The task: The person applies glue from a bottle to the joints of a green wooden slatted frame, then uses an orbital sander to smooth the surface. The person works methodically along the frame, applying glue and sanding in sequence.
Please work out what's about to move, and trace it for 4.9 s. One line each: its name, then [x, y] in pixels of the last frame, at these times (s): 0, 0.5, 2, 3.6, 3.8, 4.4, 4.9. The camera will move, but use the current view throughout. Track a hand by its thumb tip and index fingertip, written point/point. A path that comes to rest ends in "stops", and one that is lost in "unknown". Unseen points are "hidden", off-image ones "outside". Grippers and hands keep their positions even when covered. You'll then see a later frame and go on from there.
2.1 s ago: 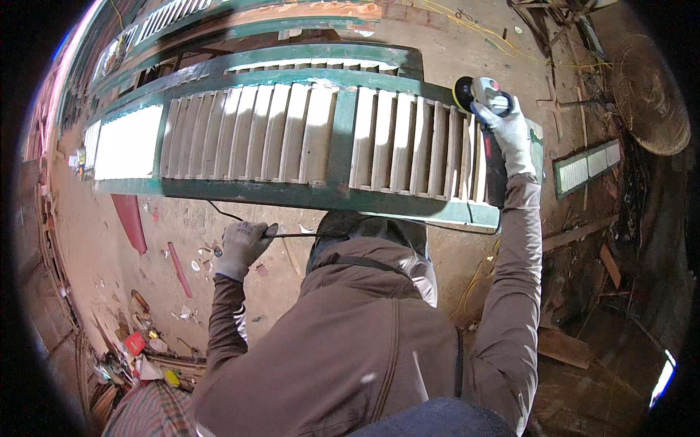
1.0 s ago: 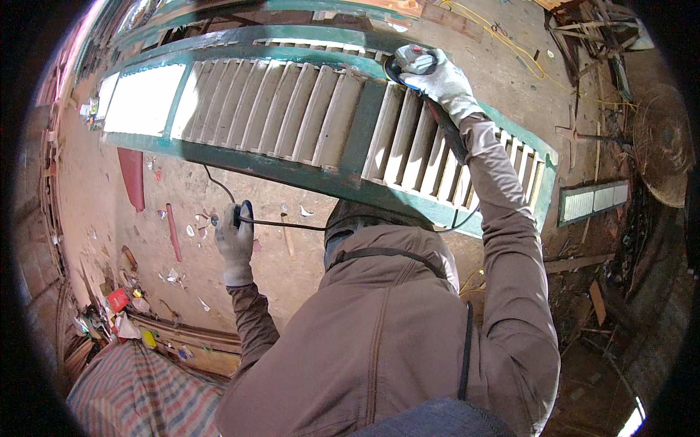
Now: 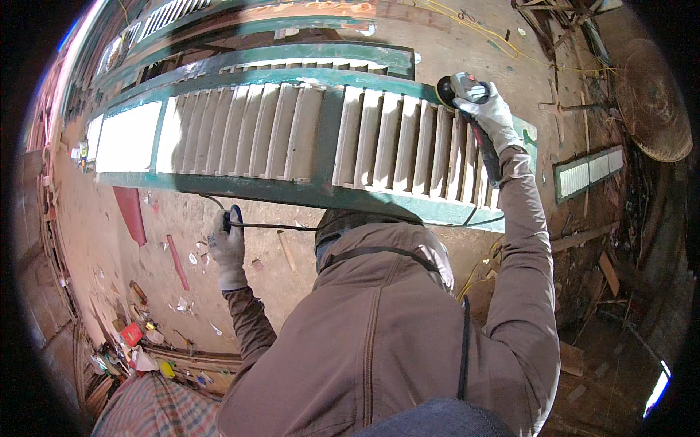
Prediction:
handheld electric disc sander: [468, 101] [501, 115] [482, 105] [536, 153] [533, 149] [538, 159] [540, 163]
black power cord: [281, 227] [284, 225] [281, 217] [285, 215] [283, 211] stops
left hand: [234, 209]/[231, 218] [236, 206]/[234, 220] [232, 196]/[231, 208] [238, 192]/[234, 208] [236, 188]/[232, 205] stops
right hand: [455, 102]/[480, 87] [488, 110]/[510, 103] [472, 105]/[494, 94] [531, 147]/[554, 149] [529, 145]/[548, 147] [536, 153]/[553, 158] [537, 157]/[554, 164]

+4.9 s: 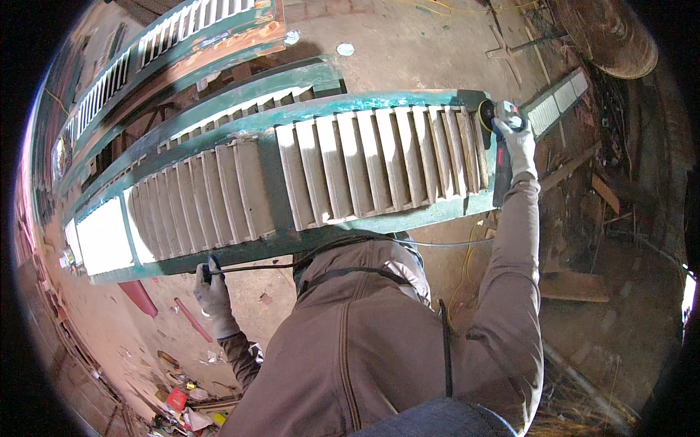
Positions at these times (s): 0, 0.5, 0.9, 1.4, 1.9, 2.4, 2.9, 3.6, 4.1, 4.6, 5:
handheld electric disc sander: [501, 126] [498, 127] [509, 164] [498, 133] [511, 203] [497, 138] [506, 206] [501, 213] [502, 212] [501, 207] [506, 207]
black power cord: [261, 267] [258, 269] [259, 271] [259, 274] [269, 261] [259, 261] [261, 261] [274, 257] stops
left hand: [211, 260]/[216, 271] [209, 257]/[215, 270] [214, 257]/[217, 271] [218, 256]/[215, 268] [230, 259]/[221, 257] [229, 260]/[220, 258] [231, 261]/[221, 254] [226, 257]/[215, 251] stops
right hand: [496, 121]/[516, 121] [492, 121]/[512, 122] [505, 156]/[520, 159] [493, 125]/[513, 128] [508, 192]/[522, 196] [492, 129]/[512, 133] [502, 204]/[518, 205] [495, 213]/[514, 212] [495, 213]/[515, 209] [493, 208]/[512, 203] [499, 208]/[518, 205]

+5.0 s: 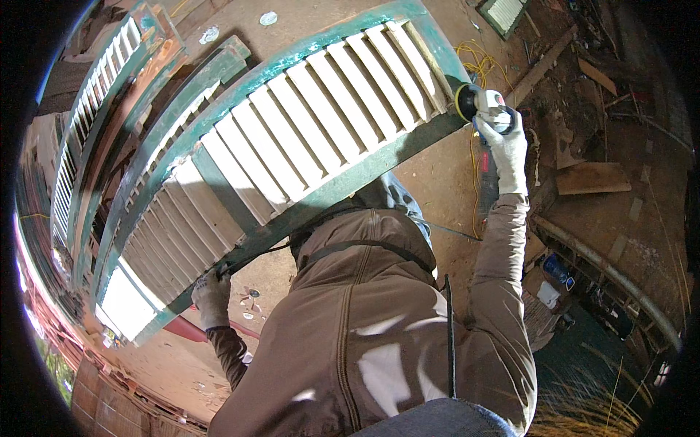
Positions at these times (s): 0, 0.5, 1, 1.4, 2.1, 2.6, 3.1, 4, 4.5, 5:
handheld electric disc sander: [487, 116] [486, 108] [465, 64] [487, 114] [489, 123] [417, 177] [432, 159] [449, 153] [327, 224] [372, 192]
black power cord: [273, 249] [274, 247] [273, 248] [281, 263] [307, 265] [300, 268] [306, 268] [303, 272] [294, 273] [293, 278]
left hand: [225, 271]/[213, 270] [225, 270]/[213, 268] [225, 270]/[214, 272] [241, 275]/[235, 285] [265, 277]/[259, 287] [261, 281]/[253, 287] [263, 278]/[258, 289] [265, 283]/[261, 293] [261, 288]/[257, 295] [260, 288]/[256, 295]
right hand: [478, 119]/[500, 110] [476, 108]/[499, 100] [452, 66]/[479, 59] [478, 118]/[499, 107] [480, 131]/[500, 115] [407, 198]/[429, 153] [424, 182]/[444, 139] [440, 171]/[461, 136] [329, 247]/[333, 195] [371, 217]/[387, 166]

